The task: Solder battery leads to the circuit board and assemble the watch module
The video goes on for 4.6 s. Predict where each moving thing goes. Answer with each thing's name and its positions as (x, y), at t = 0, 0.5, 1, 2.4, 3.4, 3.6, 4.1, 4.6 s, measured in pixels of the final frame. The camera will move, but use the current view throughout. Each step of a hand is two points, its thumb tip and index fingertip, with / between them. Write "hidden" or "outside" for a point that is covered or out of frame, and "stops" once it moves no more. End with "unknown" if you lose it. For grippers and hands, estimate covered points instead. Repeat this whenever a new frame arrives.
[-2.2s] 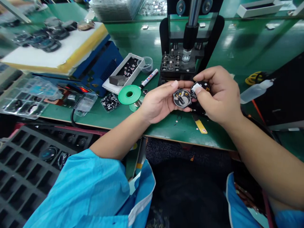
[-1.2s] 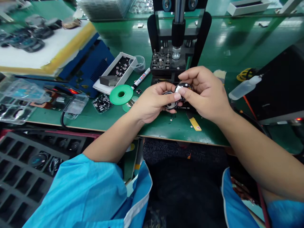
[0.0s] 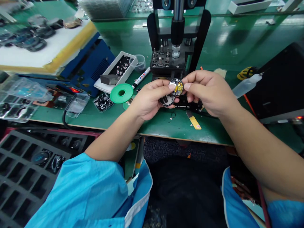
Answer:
round circuit board with silver battery: (176, 87) (175, 89) (177, 89) (177, 97) (175, 97) (175, 93) stops
left hand: (180, 85)/(174, 87) (182, 86)/(177, 88) (182, 85)/(177, 87) (177, 98)/(179, 96) (178, 97)/(177, 97) (176, 93)/(175, 92) (180, 91)/(174, 92) (180, 90)/(173, 91)
right hand: (179, 87)/(181, 87) (176, 93)/(178, 90) (178, 90)/(181, 91) (184, 100)/(187, 102) (186, 97)/(193, 95) (186, 87)/(196, 88) (176, 96)/(183, 95) (177, 95)/(182, 94)

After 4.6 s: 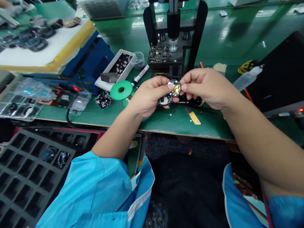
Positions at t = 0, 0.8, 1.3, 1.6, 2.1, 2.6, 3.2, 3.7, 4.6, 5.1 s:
round circuit board with silver battery: (174, 87) (174, 88) (176, 95) (176, 95) (175, 89) stops
left hand: (179, 85)/(172, 87) (177, 88)/(172, 86) (176, 95)/(177, 96) (178, 96)/(176, 96) (182, 88)/(176, 86) (183, 89)/(177, 87) (183, 86)/(176, 87) (182, 85)/(174, 86) (179, 85)/(172, 86) (180, 88)/(172, 88)
right hand: (176, 90)/(181, 89) (180, 88)/(182, 91) (183, 98)/(186, 99) (185, 88)/(190, 91) (179, 94)/(181, 91) (173, 90)/(182, 92) (173, 87)/(180, 90) (175, 85)/(180, 91) (179, 87)/(180, 93) (177, 89)/(180, 94)

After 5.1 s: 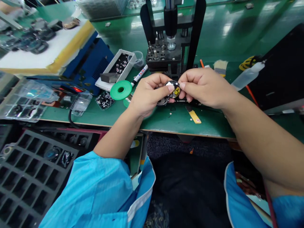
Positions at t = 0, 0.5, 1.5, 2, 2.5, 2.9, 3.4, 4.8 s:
round metal watch case: (162, 99) (162, 99) (168, 100) (170, 102) (166, 102) (163, 97) (164, 99) hidden
left hand: (180, 87)/(172, 87) (178, 86)/(172, 86) (183, 91)/(177, 86) (179, 84)/(179, 88) (180, 88)/(176, 88) (176, 85)/(173, 83) (179, 88)/(176, 85) (177, 92)/(179, 92)

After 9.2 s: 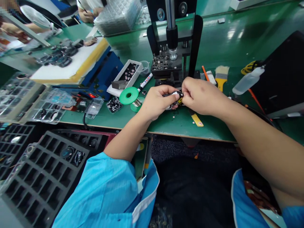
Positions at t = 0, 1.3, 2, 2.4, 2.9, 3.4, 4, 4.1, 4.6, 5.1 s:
round metal watch case: (170, 106) (165, 102) (167, 104) (167, 103) (167, 102) (168, 103) (168, 103) (168, 102) (170, 103) (170, 103)
round circuit board with silver battery: (178, 97) (173, 93) (176, 95) (177, 95) (176, 92) (177, 93) stops
left hand: (182, 97)/(180, 96) (178, 91)/(174, 91) (181, 94)/(177, 92) (177, 94)/(179, 94) (180, 89)/(177, 86) (182, 90)/(181, 87) (182, 89)/(181, 88) (181, 88)/(181, 87) (180, 89)/(182, 87) (179, 90)/(182, 89)
right hand: (184, 96)/(181, 95) (185, 94)/(189, 93) (183, 93)/(183, 95) (183, 95)/(182, 95) (179, 95)/(180, 94) (176, 92)/(179, 94) (179, 91)/(180, 94) (176, 92)/(179, 95) (181, 92)/(181, 97) (180, 92)/(182, 97)

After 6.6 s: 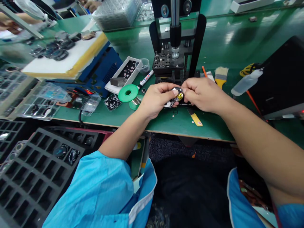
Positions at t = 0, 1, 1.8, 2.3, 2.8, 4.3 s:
round metal watch case: (169, 103) (169, 102) (169, 102) (169, 102) hidden (162, 126)
round circuit board with silver battery: (178, 94) (177, 93) (177, 93) (177, 92) (178, 92) (171, 122)
left hand: (184, 91)/(182, 89) (183, 90)/(181, 88) (178, 92)/(182, 90) (180, 90)/(181, 88) (179, 91)/(181, 89) (175, 128)/(171, 117)
right hand: (184, 92)/(183, 97) (182, 91)/(183, 94) (185, 92)/(182, 93) (183, 93)/(185, 95) (184, 93)/(182, 93) (203, 120)/(202, 114)

